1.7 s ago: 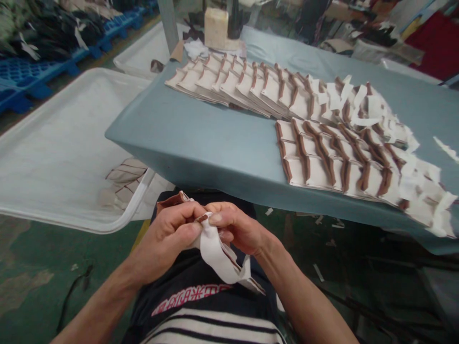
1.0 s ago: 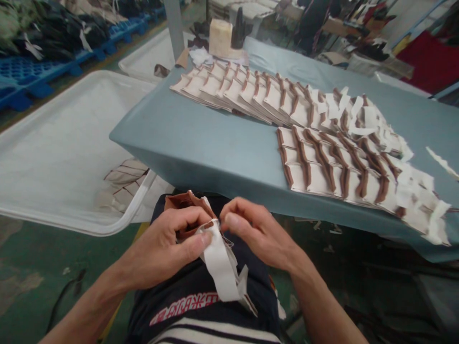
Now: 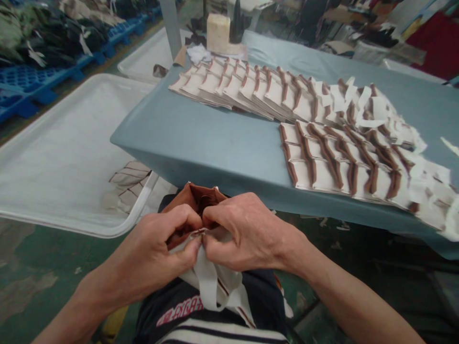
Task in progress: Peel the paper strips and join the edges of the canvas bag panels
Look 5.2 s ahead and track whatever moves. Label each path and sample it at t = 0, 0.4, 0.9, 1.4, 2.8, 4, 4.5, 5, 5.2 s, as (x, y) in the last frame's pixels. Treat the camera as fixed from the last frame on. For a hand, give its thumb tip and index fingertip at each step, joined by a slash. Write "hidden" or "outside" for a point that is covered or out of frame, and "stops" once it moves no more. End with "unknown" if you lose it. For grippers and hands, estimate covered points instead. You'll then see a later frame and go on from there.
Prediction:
cream canvas bag with brown lining: (207, 244) (210, 244) (217, 249) (218, 249) (225, 267) (225, 277) (229, 274) (209, 261) (216, 279)
white paper strip: (209, 289) (203, 279) (208, 288) (209, 294) (218, 321) (197, 320) (162, 291) (137, 270) hidden
left hand: (193, 238)/(195, 244) (188, 238)/(200, 249) (198, 233)/(212, 237) unknown
right hand: (209, 241)/(224, 238) (213, 242)/(216, 243) (220, 239)/(224, 242) (231, 244)/(226, 253) (225, 253)/(241, 262) (263, 194)/(261, 220) (285, 200)/(264, 224) (210, 261)/(235, 240) (220, 280)/(240, 245)

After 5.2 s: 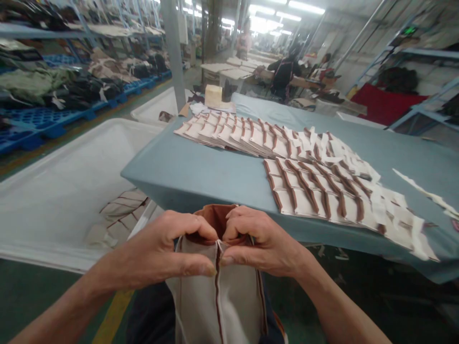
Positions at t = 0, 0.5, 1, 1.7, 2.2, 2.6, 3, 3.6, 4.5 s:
cream canvas bag with brown lining: (215, 282) (213, 297) (214, 293) (210, 289) (209, 291) (210, 294) (210, 287) (208, 285) (220, 285)
left hand: (212, 260)/(211, 252) (210, 253)/(215, 265) unknown
right hand: (219, 268)/(233, 257) (215, 261)/(228, 259) (218, 245)/(220, 253) (214, 251)/(224, 254) (208, 251)/(225, 250) (210, 255)/(227, 257) (214, 255)/(220, 260) (219, 250)/(219, 254) (217, 246)/(225, 252)

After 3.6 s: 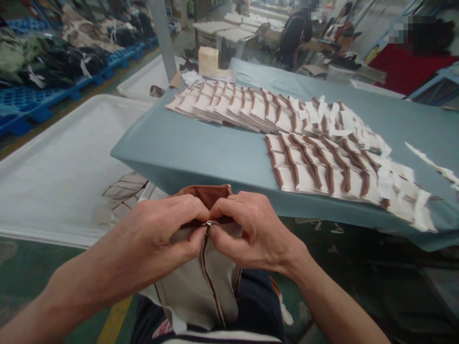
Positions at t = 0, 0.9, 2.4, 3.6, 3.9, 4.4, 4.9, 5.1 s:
cream canvas bag with brown lining: (201, 260) (213, 259) (206, 256) (202, 249) (220, 246) (228, 243) (220, 242) (220, 246)
left hand: (193, 224)/(201, 234) (180, 222)/(202, 225) unknown
right hand: (213, 226)/(213, 230) (209, 222)/(218, 227) (221, 226)/(221, 244) (224, 231)/(241, 221) (218, 230)/(226, 228) (223, 214)/(233, 218) (217, 221)/(226, 225) (217, 223)/(226, 227)

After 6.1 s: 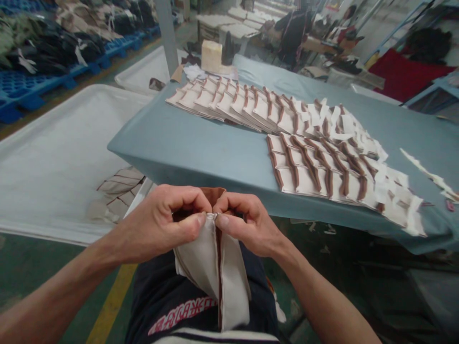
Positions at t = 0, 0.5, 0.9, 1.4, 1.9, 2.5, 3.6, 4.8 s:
cream canvas bag with brown lining: (215, 253) (215, 255) (219, 257) (221, 255) (219, 256) (212, 262) (215, 254) (220, 258)
left hand: (199, 219)/(201, 232) (206, 216)/(203, 229) (207, 220)/(209, 234) (210, 221)/(210, 234) (206, 225)/(208, 237) (201, 226)/(202, 240) (210, 222)/(219, 223) (218, 232)/(209, 242)
right hand: (202, 225)/(222, 227) (202, 229)/(226, 227) (207, 230)/(230, 227) (216, 223)/(229, 227) (221, 226)/(228, 229) (207, 230)/(218, 236) (226, 220)/(228, 225) (235, 233)/(224, 242)

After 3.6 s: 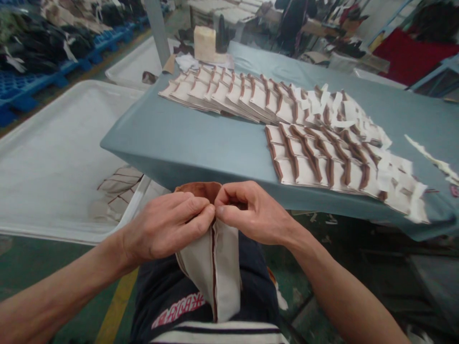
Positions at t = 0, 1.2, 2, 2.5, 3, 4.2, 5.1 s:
cream canvas bag with brown lining: (210, 248) (215, 252) (222, 248) (219, 242) (226, 258) (218, 247) (211, 257)
left hand: (204, 217)/(214, 217) (212, 227)/(203, 237) (200, 208)/(194, 228) (177, 207)/(166, 232) (193, 240)/(165, 265) (221, 216)/(221, 226) (218, 211)/(197, 233)
right hand: (221, 214)/(223, 219) (229, 227)/(219, 236) (236, 183)/(240, 212) (239, 177)/(256, 203) (261, 176)/(254, 202) (223, 224)/(237, 218) (219, 214)/(226, 218)

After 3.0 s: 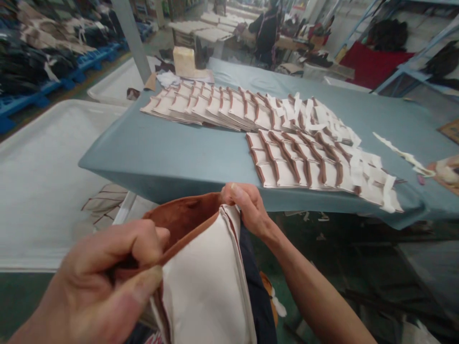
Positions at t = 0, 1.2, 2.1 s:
cream canvas bag with brown lining: (197, 272) (190, 261) (185, 273)
left hand: (161, 257)/(134, 288) (194, 229)/(196, 239) (190, 224)/(171, 249)
right hand: (229, 187)/(231, 211) (193, 238)/(210, 230) (193, 227)/(200, 230)

